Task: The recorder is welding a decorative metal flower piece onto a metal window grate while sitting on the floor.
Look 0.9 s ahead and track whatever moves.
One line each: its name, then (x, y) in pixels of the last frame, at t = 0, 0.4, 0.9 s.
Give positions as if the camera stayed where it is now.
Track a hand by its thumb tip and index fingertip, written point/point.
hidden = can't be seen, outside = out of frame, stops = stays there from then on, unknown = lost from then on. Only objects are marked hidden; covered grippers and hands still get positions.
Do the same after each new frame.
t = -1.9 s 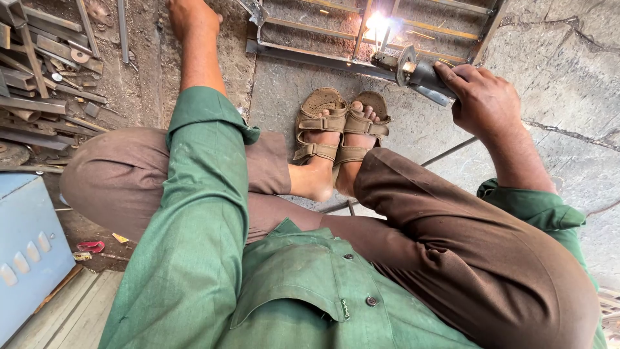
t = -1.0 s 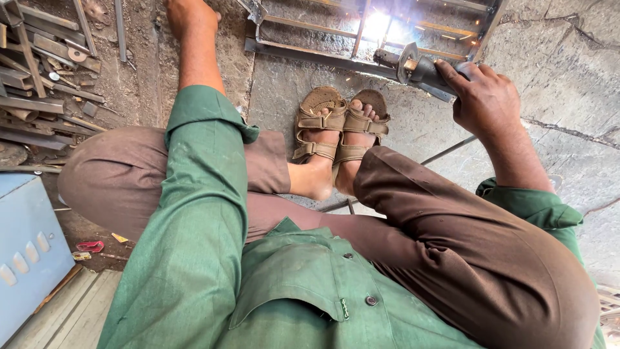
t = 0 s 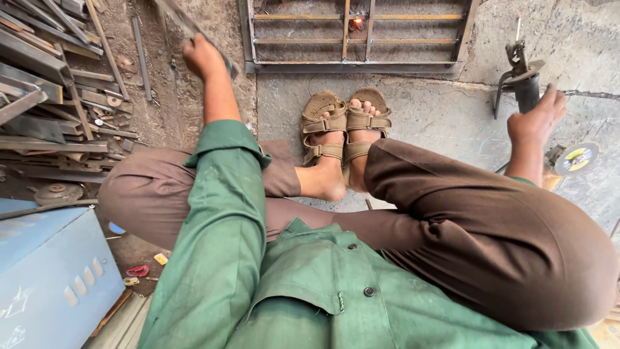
welding electrode holder: (524, 85) (567, 65) (567, 65)
metal window grate: (358, 21) (358, 21) outside
long flat rusty metal bar: (194, 34) (215, 33) (215, 33)
left hand: (201, 34)/(207, 37) (328, 50)/(321, 35) (340, 57)/(343, 43)
right hand: (522, 116)/(542, 87) (488, 83)/(504, 60) (449, 41)/(446, 19)

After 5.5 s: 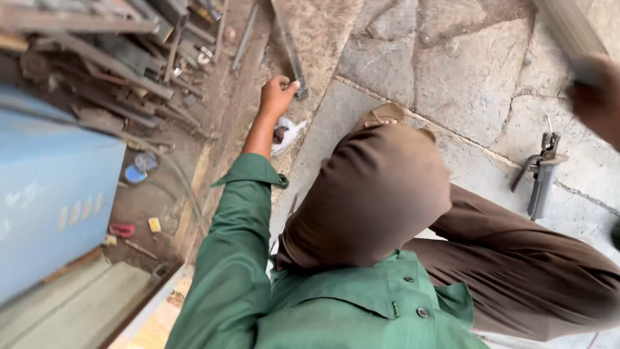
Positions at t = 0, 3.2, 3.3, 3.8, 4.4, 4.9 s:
welding electrode holder: (543, 176) (576, 187) (575, 188) (528, 165) (515, 164) (500, 154)
metal window grate: (572, 29) (431, 89) stops
decorative metal flower: hidden (383, 99) (421, 88) (432, 78) (435, 81) (438, 81)
left hand: (298, 86)/(288, 83) (377, 99)/(375, 92) (411, 94)/(406, 85) (425, 83)/(411, 73) stops
right hand: (570, 88)/(569, 94) (562, 254)/(563, 248) (547, 232)/(552, 225) (524, 191)/(530, 176) (515, 186)/(518, 173) (506, 175)/(526, 149)

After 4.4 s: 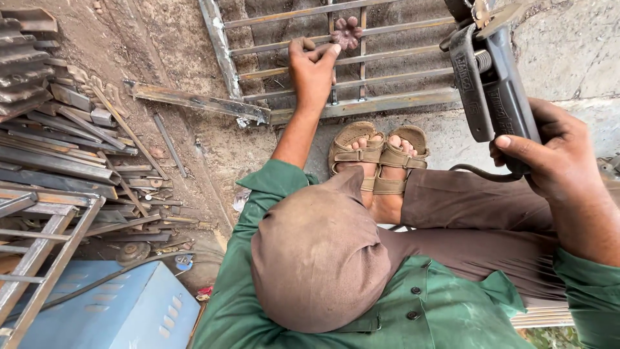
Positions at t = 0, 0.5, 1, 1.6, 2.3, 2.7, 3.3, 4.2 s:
welding electrode holder: (498, 89) (475, 81) (472, 72) (459, 65) (464, 61) (466, 60) (474, 37) (485, 48)
decorative metal flower: (347, 33) (349, 34) (351, 33) (350, 35) (348, 38) (340, 43) (181, 86) (208, 74)
left hand: (336, 46)/(315, 48) (337, 45)/(315, 52) (337, 44)/(317, 51) (336, 47)/(315, 53) (335, 48)/(314, 55) (324, 58)/(305, 57) (180, 93)/(166, 96) (221, 82)/(201, 83)
right hand: (499, 141)/(502, 110) (483, 128)/(499, 69) (487, 113)/(492, 57) (485, 111)/(489, 52) (487, 109)/(488, 51) (485, 111)/(488, 54) (499, 89)/(508, 39) (500, 91)/(510, 35)

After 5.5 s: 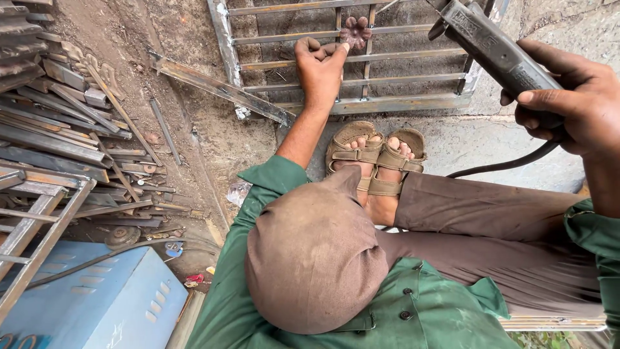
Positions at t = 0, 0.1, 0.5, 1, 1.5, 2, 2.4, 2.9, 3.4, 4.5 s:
welding electrode holder: (496, 56) (496, 57) (494, 57) (486, 57) (484, 57) (476, 60) (473, 60) (488, 55) (482, 56) (476, 61)
right hand: (524, 96)/(520, 42) (524, 96)/(518, 44) (523, 95)/(517, 45) (517, 97)/(499, 48) (516, 97)/(497, 51) (511, 100)/(494, 53) (507, 101)/(497, 55) (512, 99)/(499, 50) (515, 97)/(497, 51) (510, 102)/(496, 53)

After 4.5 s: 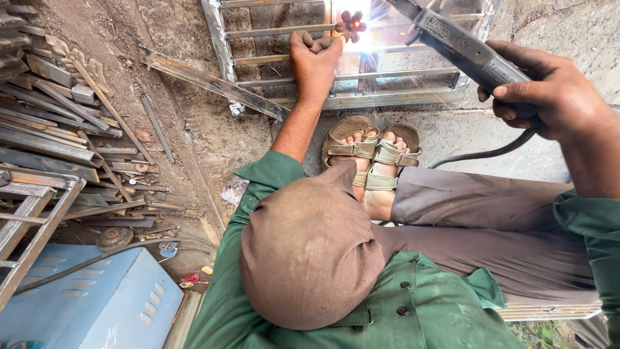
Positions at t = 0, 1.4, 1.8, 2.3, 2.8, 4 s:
welding electrode holder: (467, 53) (529, 39) (567, 32) outside outside (614, 163)
metal window grate: (349, 37) (349, 37) (349, 37) (349, 37) (349, 37) (329, 55)
long flat rusty metal bar: (217, 85) (217, 85) (213, 84) (215, 87) (248, 145) (248, 145)
decorative metal flower: (351, 25) (352, 18) (337, 30) stops
left hand: (338, 38)/(315, 42) (340, 30)/(317, 35) (274, 102)/(256, 77) (245, 120)/(251, 113) (303, 166)/(301, 151) (303, 111)/(302, 101)
right hand: (502, 94)/(487, 46) (523, 93)/(550, 32) (559, 103)/(569, 124) (608, 149)/(611, 166) outside (598, 184)/(595, 176)

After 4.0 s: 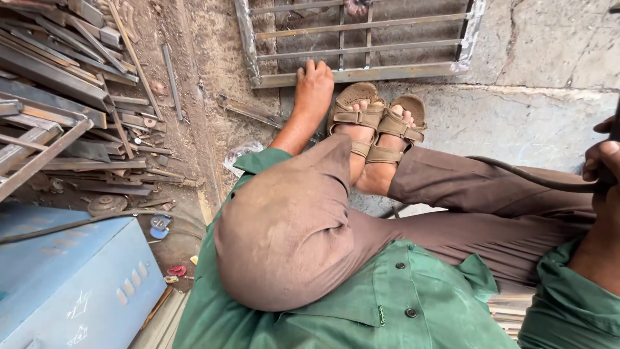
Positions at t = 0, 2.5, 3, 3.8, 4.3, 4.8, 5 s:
welding electrode holder: (614, 131) outside outside outside (526, 56) (469, 17) (472, 13)
metal window grate: (356, 27) hidden (378, 23) stops
long flat rusty metal bar: (266, 117) (266, 117) (266, 117) (293, 121) (275, 46) (272, 51) (272, 50)
right hand: (599, 150)/(597, 146) outside outside outside (541, 111)/(565, 55) (493, 53)/(498, 10) (494, 51)/(495, 8)

